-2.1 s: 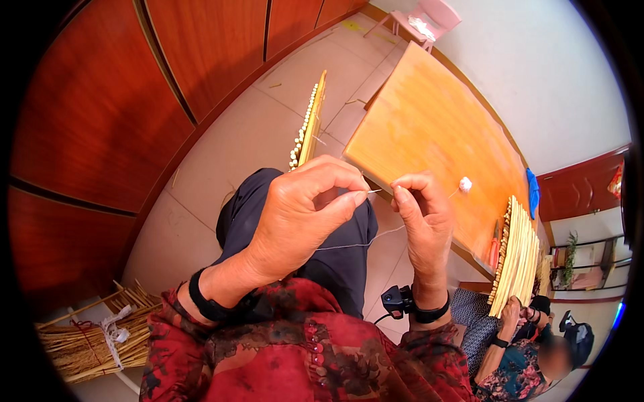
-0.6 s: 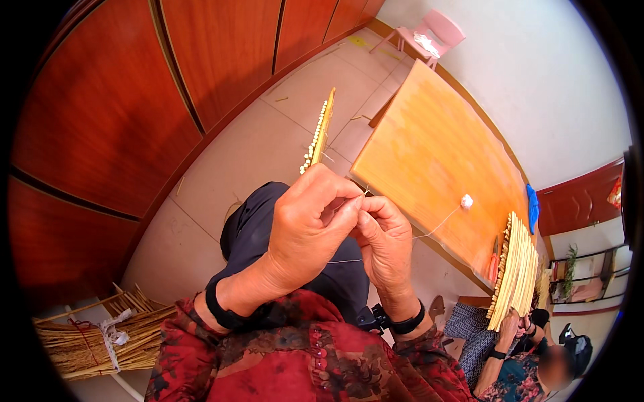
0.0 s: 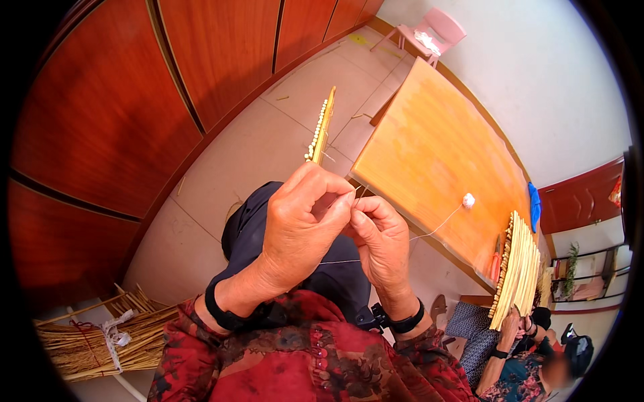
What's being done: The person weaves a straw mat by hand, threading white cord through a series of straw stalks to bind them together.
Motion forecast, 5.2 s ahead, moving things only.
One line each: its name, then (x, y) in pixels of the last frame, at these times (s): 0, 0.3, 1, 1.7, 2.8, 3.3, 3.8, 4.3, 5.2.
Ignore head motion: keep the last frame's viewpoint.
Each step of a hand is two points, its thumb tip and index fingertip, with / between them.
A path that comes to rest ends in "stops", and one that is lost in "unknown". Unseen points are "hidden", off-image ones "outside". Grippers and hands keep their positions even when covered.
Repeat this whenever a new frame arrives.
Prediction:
steel sewing needle: (361, 193) (360, 193) (358, 193) (357, 191) (357, 200) (357, 203) stops
left hand: (345, 198)/(346, 195) (347, 200)/(346, 197) (346, 202)/(345, 197) (348, 197)/(349, 198) (346, 205)/(350, 201) (352, 208)/(351, 205) (356, 214)/(353, 211) (351, 209)/(347, 205) (348, 212)/(347, 207)
right hand: (359, 211)/(350, 208) (358, 212)/(348, 208) (354, 216)/(345, 208) (351, 217)/(344, 210) (368, 200)/(362, 194) (363, 198)/(364, 192) (384, 187)/(377, 180) (366, 203)/(362, 198) (368, 198)/(362, 199)

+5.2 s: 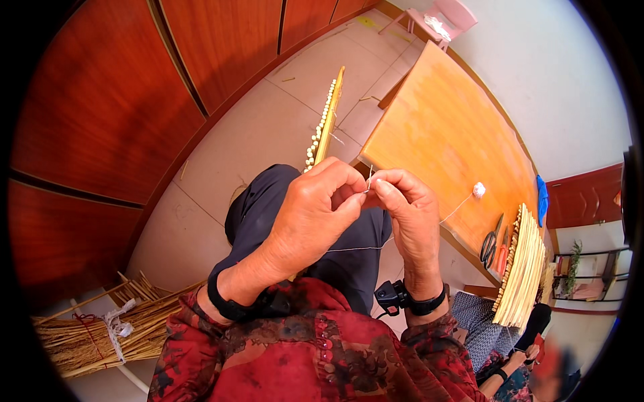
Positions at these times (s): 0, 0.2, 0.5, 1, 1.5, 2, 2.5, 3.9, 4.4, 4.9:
left hand: (358, 198)/(357, 194) (357, 199)/(357, 194) (361, 198)/(358, 195) (363, 195)/(360, 195) (355, 199)/(355, 193) (360, 200)/(360, 197) (365, 197)/(363, 196) (369, 208)/(365, 204) (363, 205)/(363, 202) (360, 204)/(358, 199)
right hand: (380, 184)/(373, 185) (378, 186)/(374, 185) (376, 187)/(371, 184) (382, 179)/(378, 173) (375, 186)/(371, 185) (378, 189)/(376, 189) (374, 194)/(378, 181) (385, 190)/(388, 178) (379, 192)/(374, 191) (384, 193)/(375, 192)

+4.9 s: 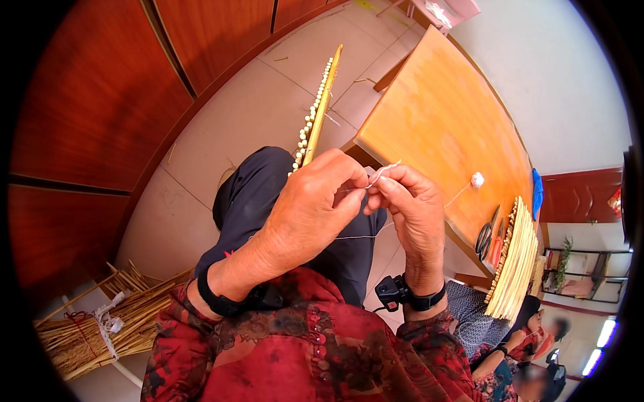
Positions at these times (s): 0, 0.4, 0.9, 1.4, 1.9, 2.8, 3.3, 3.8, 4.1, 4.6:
steel sewing needle: (359, 189) (365, 187) hidden hidden hidden (349, 189) (355, 188) (347, 193) hidden hidden
length of white cord: (354, 237) (355, 237) (354, 237) (355, 237) (355, 237) (373, 179) (375, 178) (374, 187) (375, 193) (371, 196)
left hand: (357, 191)/(356, 186) (354, 189)/(356, 184) (349, 187)/(354, 183) (350, 187)/(356, 183) (348, 187)/(357, 182) (357, 194)/(353, 187) (360, 196)/(356, 190) (352, 201)/(354, 191) (351, 203)/(352, 194) (356, 210)/(354, 208)
right hand: (384, 180)/(374, 179) (382, 182)/(375, 177) (380, 181)/(373, 176) (376, 181)/(371, 177) (378, 179)/(372, 176) (398, 169)/(391, 167) (399, 172)/(393, 168) (426, 173)/(417, 170) (428, 177)/(421, 174) (417, 178)/(410, 175)

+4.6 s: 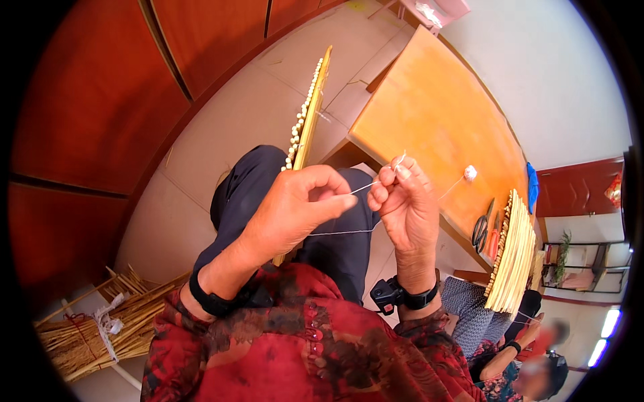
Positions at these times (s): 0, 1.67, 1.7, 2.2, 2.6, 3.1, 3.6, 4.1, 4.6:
small ball of white cord: (470, 173) (470, 173) (470, 173) hidden hidden hidden (466, 197) (451, 196) (439, 239)
length of white cord: (362, 188) (382, 186) (383, 185) (317, 193) (294, 206) (338, 193) (352, 204) (348, 200) (399, 207)
left hand: (348, 202)/(346, 201) (163, 239)/(157, 243) (154, 235)/(149, 239) (131, 250)/(131, 252) (146, 262)/(145, 264) (144, 250)/(147, 248) (154, 263)/(157, 265) (154, 265)/(157, 263) (400, 234)/(416, 170)
right hand: (406, 169)/(400, 167) (515, 171)/(517, 167) (512, 173)/(515, 169) (465, 161)/(465, 156) (461, 158)/(460, 155) (462, 158)/(462, 151) (474, 173)/(474, 166) (462, 166)/(460, 161) (457, 192)/(456, 183)

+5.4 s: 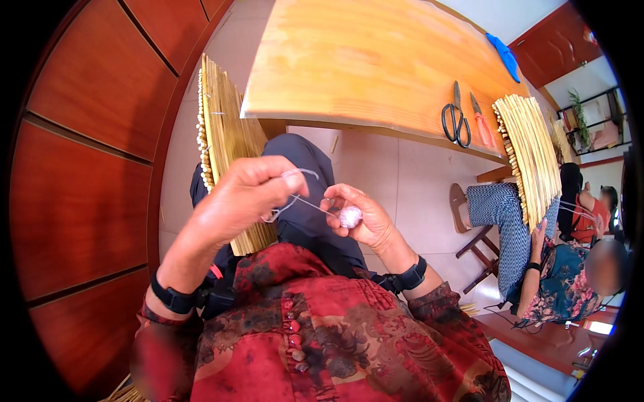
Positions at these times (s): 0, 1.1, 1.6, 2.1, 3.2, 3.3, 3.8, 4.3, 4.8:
small ball of white cord: (350, 217) (385, 215) (410, 207) (453, 136) (429, 69) (430, 68) (435, 73) stops
length of white cord: (307, 203) (213, 217) (195, 226) (185, 232) (181, 214) (175, 221) (158, 253) (165, 204) (230, 219)
left hand: (301, 177)/(303, 195) (23, 214)/(23, 196) unknown
right hand: (345, 185)/(328, 196) (390, 197)/(379, 205) (415, 195)/(407, 197) (449, 136)/(447, 123) (425, 69)/(429, 69) (428, 70)/(431, 72) (280, 113)/(268, 93) (297, 156)/(298, 165) (439, 165)/(437, 168)

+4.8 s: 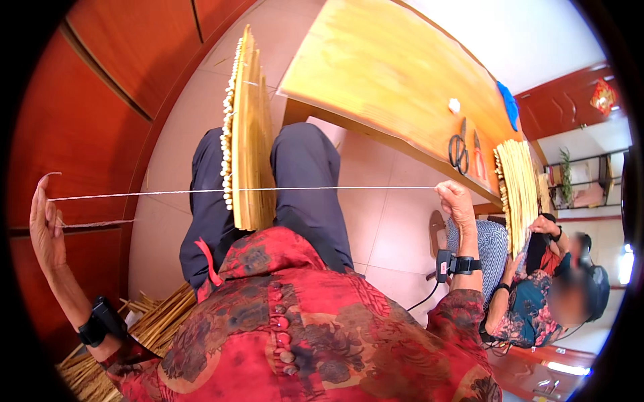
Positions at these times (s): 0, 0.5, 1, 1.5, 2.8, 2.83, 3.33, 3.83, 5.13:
steel sewing needle: hidden hidden hidden (297, 151) (308, 157) (309, 156) (312, 153) (313, 152) (296, 110)
length of white cord: (247, 189) (259, 180) (296, 181) (294, 181) (289, 186) (288, 186) (290, 187) (290, 186) hidden
left hand: (38, 194)/(43, 176) (72, 146)/(75, 133) (279, 133)/(300, 141) (289, 145)/(299, 154) (301, 159)/(305, 163) (301, 159)/(305, 164) (288, 150)/(297, 157) unknown
right hand: (438, 187)/(435, 190) (438, 174)/(437, 174) (298, 157)/(297, 147) (319, 149)/(317, 144) (319, 162)/(317, 159) (321, 160)/(319, 157) (330, 158)/(323, 144) (319, 153)/(307, 139) (334, 74)/(314, 77)

